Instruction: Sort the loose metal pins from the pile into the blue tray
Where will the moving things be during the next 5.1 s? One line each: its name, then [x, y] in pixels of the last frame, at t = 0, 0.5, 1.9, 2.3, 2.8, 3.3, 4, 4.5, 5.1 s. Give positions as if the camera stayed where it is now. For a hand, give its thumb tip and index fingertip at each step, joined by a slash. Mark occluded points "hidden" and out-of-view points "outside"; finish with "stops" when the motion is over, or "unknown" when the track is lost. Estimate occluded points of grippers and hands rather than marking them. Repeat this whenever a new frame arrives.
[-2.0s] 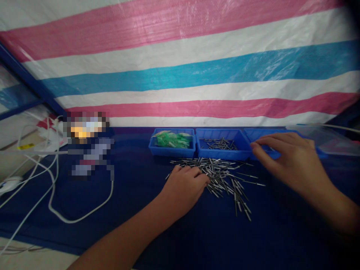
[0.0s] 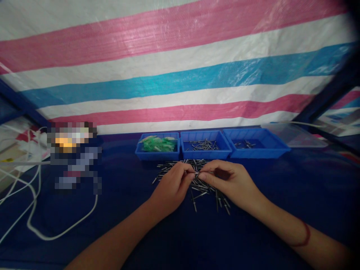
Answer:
thin metal pin: hidden hidden hidden [199, 175] [198, 173] [200, 171] [228, 135] hidden hidden
left hand: [193, 175]/[194, 177] [192, 174]/[194, 175] [194, 199]/[188, 201] [196, 177]/[197, 183] [197, 176]/[199, 179] [198, 177]/[198, 177] [204, 193]/[205, 181] [204, 172]/[203, 174] [198, 169]/[194, 163]
right hand: [200, 176]/[200, 176] [203, 173]/[202, 173] [219, 155]/[217, 151] [204, 175]/[200, 174] [203, 175]/[201, 176] [207, 173]/[202, 172] [237, 142]/[231, 142] [227, 150]/[224, 155] [205, 174]/[204, 180]

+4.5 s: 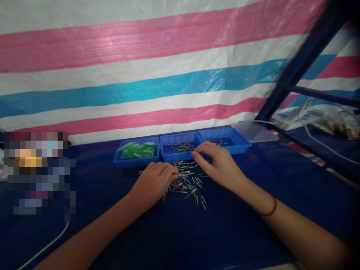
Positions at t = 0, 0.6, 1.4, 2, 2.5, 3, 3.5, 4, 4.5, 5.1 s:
pile of loose metal pins: [184, 180] [184, 180] [184, 180] [184, 180] [184, 180] [184, 180] [171, 179] [174, 184] [174, 188] [174, 188]
thin metal pin: hidden [173, 176] [173, 176] [175, 174] [208, 133] hidden hidden hidden hidden hidden
left hand: [177, 177]/[177, 178] [170, 174]/[167, 169] [171, 177]/[172, 176] [169, 176]/[171, 174] [165, 175]/[166, 173] [147, 193]/[133, 177] [147, 190]/[149, 180] [166, 187]/[169, 174] [172, 183]/[174, 181] [169, 180]/[171, 186]
right hand: [194, 154]/[193, 159] [177, 179]/[176, 184] [175, 180]/[173, 183] [177, 176]/[177, 177] [211, 137]/[209, 136] [200, 192]/[201, 170] [200, 176]/[196, 168] [190, 178]/[191, 181] [179, 181]/[173, 181] [176, 180]/[176, 180]

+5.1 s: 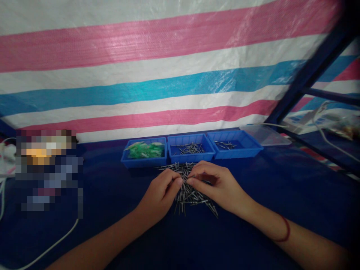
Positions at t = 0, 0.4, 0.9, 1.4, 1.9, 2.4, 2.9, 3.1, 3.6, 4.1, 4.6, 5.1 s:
thin metal pin: [185, 180] [185, 179] [183, 177] [221, 134] hidden hidden hidden hidden hidden hidden hidden hidden
thin metal pin: hidden hidden hidden hidden hidden [180, 172] [187, 178] [188, 178] [187, 178] [189, 168] hidden hidden
left hand: [181, 181]/[183, 187] [183, 184]/[185, 185] [180, 182]/[181, 179] [176, 181]/[180, 174] [173, 177]/[177, 174] [176, 173]/[177, 173] [185, 182]/[186, 185] [186, 182]/[186, 186] [185, 183]/[186, 183] [184, 183]/[184, 179] [175, 182]/[176, 173] [176, 179]/[175, 175]
right hand: [190, 181]/[189, 182] [190, 182]/[188, 181] [190, 180]/[189, 181] [225, 139]/[223, 139] [203, 159]/[200, 158] [188, 185]/[185, 174] [192, 180]/[191, 180] [192, 180]/[193, 182] [192, 181]/[189, 180] [196, 172]/[193, 174] [213, 147]/[213, 140] [192, 177]/[188, 174]

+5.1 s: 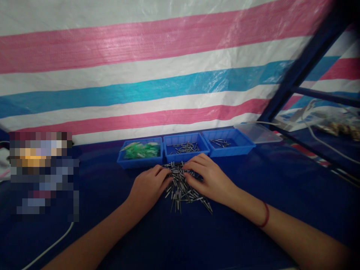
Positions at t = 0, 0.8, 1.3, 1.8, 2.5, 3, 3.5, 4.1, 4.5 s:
thin metal pin: hidden [178, 174] [180, 172] [179, 176] [181, 174] [213, 135] hidden hidden hidden
left hand: [171, 178]/[171, 174] [173, 178]/[176, 175] [173, 175]/[176, 176] [174, 177]/[175, 177] [173, 178]/[176, 176] [181, 189]/[181, 174] [180, 189]/[182, 185] [180, 186]/[182, 187] [181, 186]/[179, 182]
right hand: [186, 175]/[182, 172] [182, 179]/[178, 180] [186, 175]/[183, 178] [183, 181]/[178, 184] [184, 176]/[183, 178] [217, 140]/[216, 138] [185, 175]/[181, 167] [184, 186]/[184, 188] [185, 186]/[182, 189]

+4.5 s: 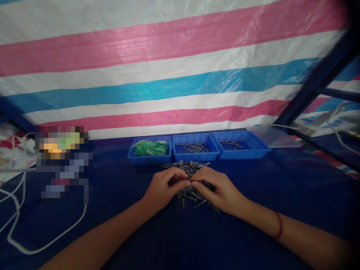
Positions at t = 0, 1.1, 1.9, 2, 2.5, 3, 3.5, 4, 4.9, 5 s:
thin metal pin: [190, 180] [192, 179] [206, 155] [219, 140] hidden hidden hidden hidden hidden hidden
left hand: [190, 184]/[188, 180] [191, 183]/[193, 183] [188, 183]/[188, 173] [184, 180]/[184, 171] [179, 176]/[181, 174] [189, 180]/[192, 179] [190, 181]/[192, 179] [188, 179]/[190, 177] [194, 209]/[198, 192] [194, 201]/[197, 194]
right hand: [195, 184]/[191, 186] [199, 181]/[194, 181] [214, 160]/[209, 159] [224, 148]/[220, 147] [205, 171]/[200, 167] [194, 187]/[189, 187] [192, 187]/[191, 191] [197, 182]/[198, 186] [219, 153]/[215, 148] [209, 166]/[203, 161]

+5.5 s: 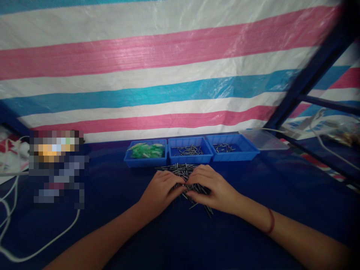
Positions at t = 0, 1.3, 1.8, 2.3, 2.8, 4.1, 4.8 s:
thin metal pin: [185, 184] [183, 181] [218, 138] hidden hidden hidden hidden
left hand: [186, 190]/[186, 186] [183, 185]/[181, 184] [178, 186]/[183, 183] [182, 193]/[184, 192] [183, 188]/[184, 189] [183, 185]/[184, 184] [171, 179]/[175, 174]
right hand: [189, 193]/[187, 189] [191, 183]/[188, 183] [223, 145]/[222, 146] [198, 174]/[196, 175] [189, 191]/[190, 195] [192, 184]/[193, 187] [226, 141]/[229, 136]

